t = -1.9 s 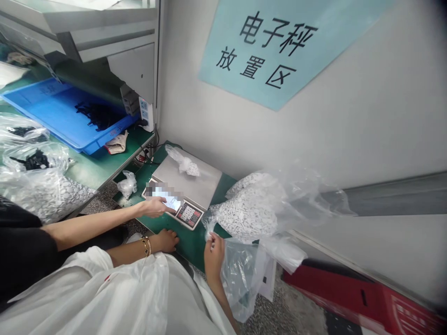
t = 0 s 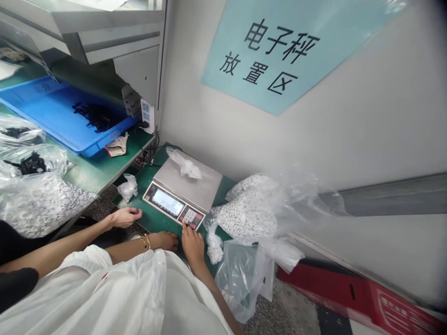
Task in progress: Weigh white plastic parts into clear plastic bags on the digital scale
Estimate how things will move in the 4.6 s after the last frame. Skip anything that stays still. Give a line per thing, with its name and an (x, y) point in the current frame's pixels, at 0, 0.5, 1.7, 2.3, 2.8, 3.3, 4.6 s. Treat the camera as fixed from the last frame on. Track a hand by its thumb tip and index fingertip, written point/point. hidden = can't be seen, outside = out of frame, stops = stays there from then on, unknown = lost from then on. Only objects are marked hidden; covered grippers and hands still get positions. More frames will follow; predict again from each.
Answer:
left hand: (138, 210)/(141, 208) (177, 209)/(188, 215) (139, 212)/(145, 209) unknown
right hand: (185, 233)/(182, 222) (185, 237)/(182, 237) (198, 222)/(204, 216) (200, 221)/(204, 215) (201, 217)/(203, 216) (202, 222)/(202, 217) (183, 251)/(180, 254)

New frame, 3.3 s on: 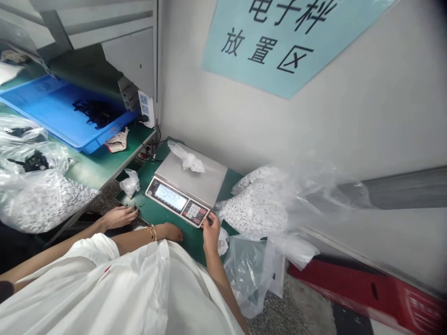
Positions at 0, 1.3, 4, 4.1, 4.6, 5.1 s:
handful of small white plastic parts: hidden hidden (294, 189) (315, 187) (219, 189) (202, 183)
left hand: (128, 208)/(135, 205) (260, 148)/(286, 136) (172, 175)/(179, 167) (173, 178)/(181, 176) (153, 186)/(156, 184) (151, 184)/(149, 181)
right hand: (206, 217)/(206, 212) (186, 246)/(184, 249) (291, 186)/(297, 193) (308, 178)/(315, 185) (219, 181)/(215, 185) (202, 184)/(201, 185)

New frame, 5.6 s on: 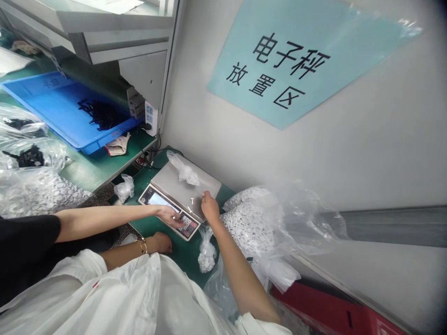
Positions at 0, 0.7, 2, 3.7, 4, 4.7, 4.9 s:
handful of small white plastic parts: (203, 195) (209, 205) (213, 213) (211, 211) (211, 210) (197, 195) (203, 198)
left hand: (175, 212)/(181, 204) (187, 193)/(192, 190) (170, 199)/(176, 198) (153, 202)/(163, 207) unknown
right hand: (204, 196)/(202, 196) (212, 205)/(208, 204) (215, 211)/(211, 211) (210, 209)/(208, 209) (210, 208)/(208, 208) (197, 196)/(196, 193) (203, 198)/(202, 194)

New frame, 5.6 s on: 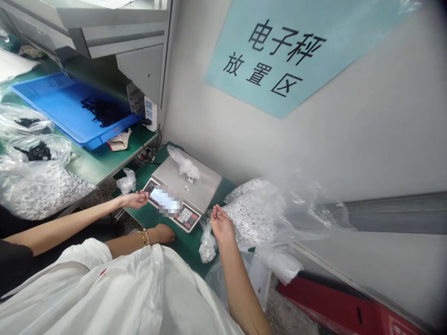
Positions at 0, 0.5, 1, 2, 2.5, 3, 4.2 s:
handful of small white plastic parts: (217, 214) (217, 215) (216, 215) (203, 193) (209, 195) (207, 222) hidden
left hand: (140, 196)/(138, 194) (142, 202)/(140, 200) (146, 203)/(145, 199) (137, 191)/(135, 188) (138, 190)/(136, 187) (139, 193)/(137, 190) (180, 179)/(184, 181)
right hand: (214, 213)/(218, 207) (213, 210)/(219, 210) (212, 210)/(217, 210) (205, 195)/(200, 190) (210, 198)/(207, 192) (208, 222)/(204, 221) (187, 246)/(183, 248)

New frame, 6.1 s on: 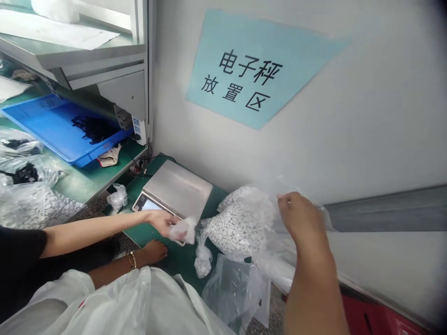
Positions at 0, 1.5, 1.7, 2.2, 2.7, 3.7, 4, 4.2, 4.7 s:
large clear bag of white plastic parts: (236, 229) (238, 231) (243, 231) (261, 229) (207, 187) (194, 183) (195, 185) (193, 185) (192, 184)
left hand: (184, 228)/(183, 231) (207, 235)/(205, 234) (236, 233)/(234, 214) (282, 212)/(273, 215) (214, 162)/(211, 166) (197, 158)/(195, 149) (197, 154)/(195, 162) (195, 156)/(195, 162) (197, 158)/(194, 164)
right hand: (279, 197)/(278, 205) (254, 226)/(260, 222) (261, 229)/(263, 224) unknown

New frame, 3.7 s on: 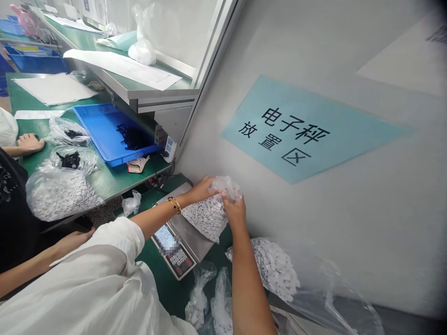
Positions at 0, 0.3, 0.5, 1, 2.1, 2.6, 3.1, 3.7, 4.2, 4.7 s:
large clear bag of white plastic parts: (208, 213) (209, 215) (207, 215) (205, 213) (214, 199) (207, 197) stops
left hand: (220, 190)/(219, 181) (221, 187)/(217, 194) (219, 188)/(217, 194) (221, 190)/(216, 195) (215, 199)/(214, 181) unknown
right hand: (224, 193)/(228, 188) (235, 197)/(229, 199) (232, 198)/(228, 198) (228, 196)/(224, 196) (228, 210)/(236, 195) (212, 278)/(206, 274) (163, 300)/(155, 298) (164, 299)/(159, 306) (163, 302)/(157, 307) (162, 303)/(156, 306)

